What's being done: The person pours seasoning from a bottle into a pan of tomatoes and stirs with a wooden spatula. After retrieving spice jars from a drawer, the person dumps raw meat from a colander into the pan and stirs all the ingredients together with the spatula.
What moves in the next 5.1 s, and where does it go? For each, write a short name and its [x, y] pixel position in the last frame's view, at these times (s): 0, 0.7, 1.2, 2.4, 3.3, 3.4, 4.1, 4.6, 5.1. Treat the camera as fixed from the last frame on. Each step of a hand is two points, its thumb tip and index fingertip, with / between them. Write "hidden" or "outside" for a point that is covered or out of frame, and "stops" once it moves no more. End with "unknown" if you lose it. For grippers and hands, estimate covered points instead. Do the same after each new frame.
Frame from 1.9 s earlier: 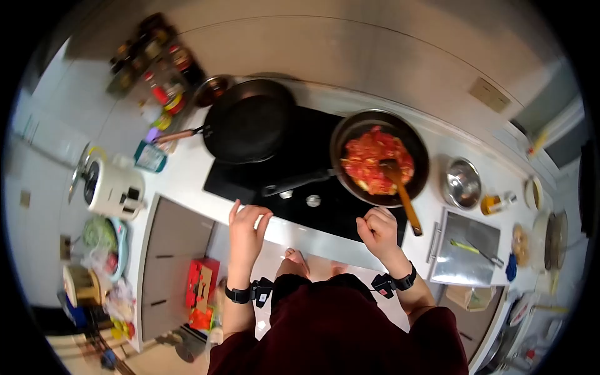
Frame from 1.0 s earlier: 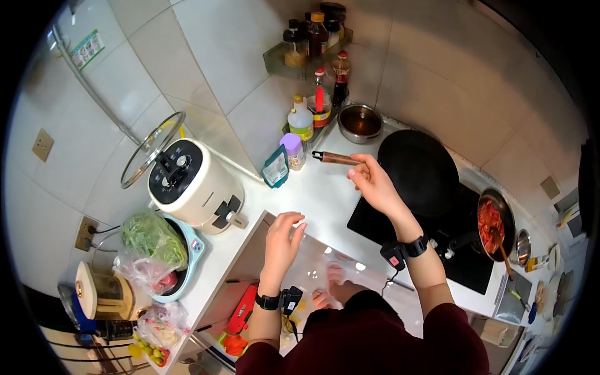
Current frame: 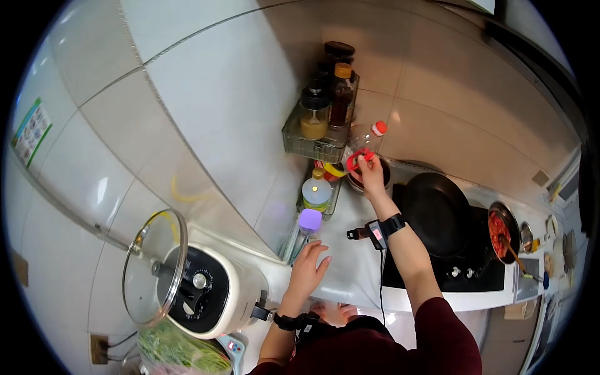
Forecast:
large clear bottle with red handle and red-yellow label: [356, 153] [450, 261] [507, 325] [523, 283] [519, 269] [518, 267] [514, 248] [510, 243] [511, 242]
red screw cap: [379, 128] [493, 273] [532, 325] [543, 273] [529, 266] stops
left hand: [329, 259]/[325, 248] [449, 298]/[458, 282] [498, 329]/[499, 324] [526, 284]/[523, 282] [525, 266]/[519, 267] [524, 263]/[518, 263] [522, 244]/[515, 241] [518, 243]/[512, 238] [519, 242]/[513, 236]
right hand: [358, 158]/[358, 155] [455, 292]/[456, 280] [522, 322]/[525, 317] [540, 276]/[538, 274] [531, 260]/[529, 257] [521, 268]/[524, 255] [525, 265]/[523, 263] stops

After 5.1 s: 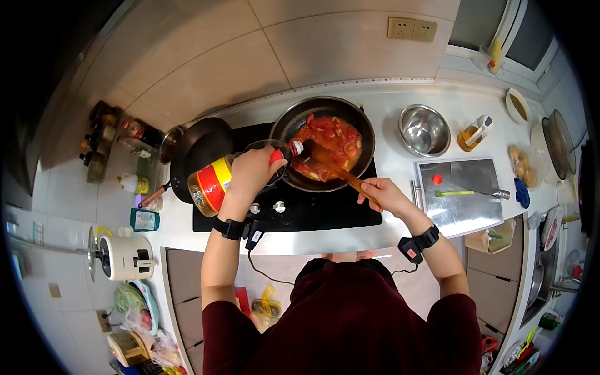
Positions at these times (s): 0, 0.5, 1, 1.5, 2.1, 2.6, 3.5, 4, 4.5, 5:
large clear bottle with red handle and red-yellow label: [239, 173] [236, 175] [244, 178] [241, 178] [238, 175] [233, 174] [244, 167] [250, 194] [254, 198] [265, 200]
wooden spatula: [340, 171] [343, 163] [363, 134] [340, 167] [337, 169] [336, 171] [352, 126] [349, 179] [360, 166] [371, 153]
left hand: [286, 161]/[270, 156] [282, 159]/[267, 155] [278, 159]/[265, 158] [283, 160]/[269, 157] [284, 160]/[269, 156] [282, 159]/[266, 155] [272, 149]/[259, 147] [240, 192]/[243, 199] [248, 207]/[252, 207] [257, 209]/[260, 210]
right hand: [363, 185]/[360, 195] [360, 171]/[357, 182] [395, 159]/[390, 157] [362, 185]/[355, 190] unknown

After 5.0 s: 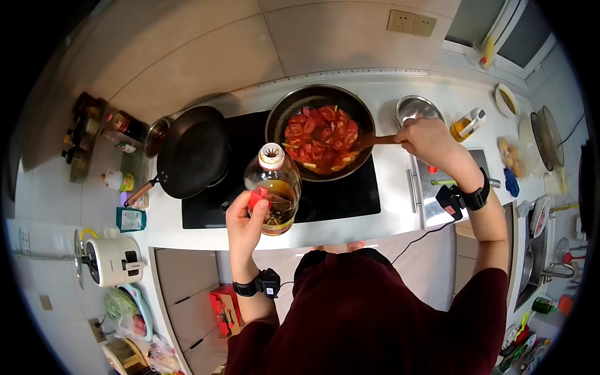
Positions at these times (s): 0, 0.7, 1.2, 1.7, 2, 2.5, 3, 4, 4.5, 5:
large clear bottle with red handle and red-yellow label: [273, 189] [274, 194] [284, 191] [321, 197] [321, 215] [288, 275] [188, 311] [96, 214] [102, 166] [101, 169]
red screw cap: [432, 169] [432, 169] [432, 169] [435, 169] [434, 163] [311, 264] [167, 316] [81, 215] [93, 165] [92, 159]
wooden spatula: [375, 141] [362, 151] [353, 157] [349, 153] stops
left hand: [266, 200]/[267, 201] [266, 197]/[268, 197] [277, 188]/[278, 191] [324, 190]/[322, 194] [328, 213]/[324, 218] [286, 295]/[281, 288] [178, 327]/[177, 321] [96, 230]/[94, 223] [103, 176]/[96, 170] [99, 195]/[98, 191]
right hand: [408, 145]/[402, 144] [336, 123]/[332, 121] [379, 171]/[374, 162] [436, 172]/[441, 169] [431, 169]/[435, 162] [323, 267]/[303, 260] [178, 318]/[165, 316] [83, 216]/[83, 209] [94, 167]/[94, 159] [93, 162]/[92, 155]

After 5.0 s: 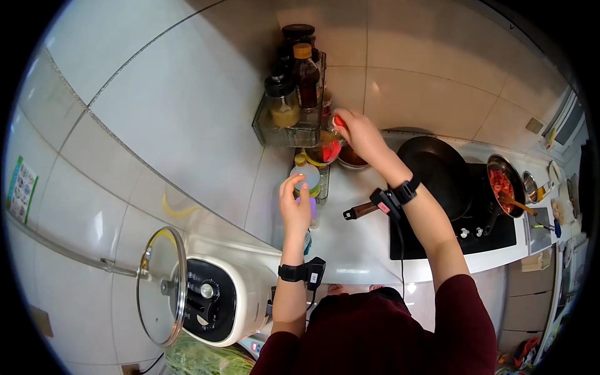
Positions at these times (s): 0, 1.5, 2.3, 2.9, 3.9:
red screw cap: [338, 121] hidden hidden [312, 115] [312, 115]
brown bottle with orange cap: [305, 75] [308, 75] [278, 79] stops
left hand: [305, 185]/[303, 177] [298, 164]/[298, 162] unknown
right hand: [336, 127]/[338, 114] [306, 87]/[317, 68] [316, 104]/[303, 104] [343, 105]/[341, 86] [437, 266]/[431, 276]

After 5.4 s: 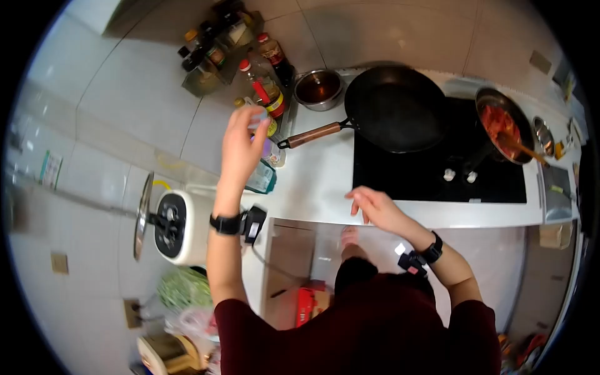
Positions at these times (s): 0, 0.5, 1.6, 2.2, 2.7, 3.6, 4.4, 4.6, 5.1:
dark soy sauce bottle with red flip cap: [276, 59] [281, 66] [295, 51] [444, 169] [514, 240] [569, 193] [563, 166] [556, 159] [544, 154]
left hand: [265, 120]/[261, 110] [277, 46]/[264, 38] [284, 36]/[277, 24] [459, 158]/[468, 131] [534, 226]/[529, 218] [544, 179]/[538, 188] [526, 176]/[522, 174] [519, 178]/[511, 167] [516, 183]/[511, 167]
right hand: [354, 195]/[347, 198] [356, 129]/[352, 132] [354, 113]/[355, 114] [435, 198]/[468, 143] [504, 258]/[524, 219] [567, 202]/[573, 174] [562, 174]/[563, 147] [556, 168]/[557, 140] [546, 164]/[544, 135]

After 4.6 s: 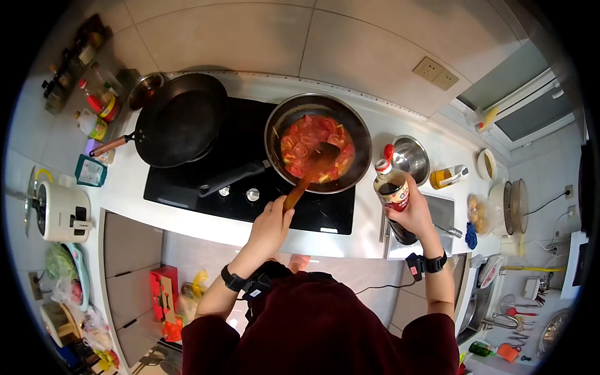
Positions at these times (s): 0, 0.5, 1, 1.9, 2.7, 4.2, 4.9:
wooden spatula: [307, 178] [310, 180] [309, 179] [307, 178] [311, 130] [232, 262] hidden
dark soy sauce bottle with red flip cap: [395, 197] [375, 185] [373, 182] [369, 178] [386, 194] [188, 305] [89, 205]
left hand: [292, 212]/[285, 197] [288, 217]/[282, 196] [287, 216]/[283, 195] [287, 217]/[283, 195] [276, 166]/[279, 147] [161, 302]/[153, 286] [84, 259]/[81, 251]
right hand: [387, 209]/[403, 172] [373, 199]/[382, 162] unknown

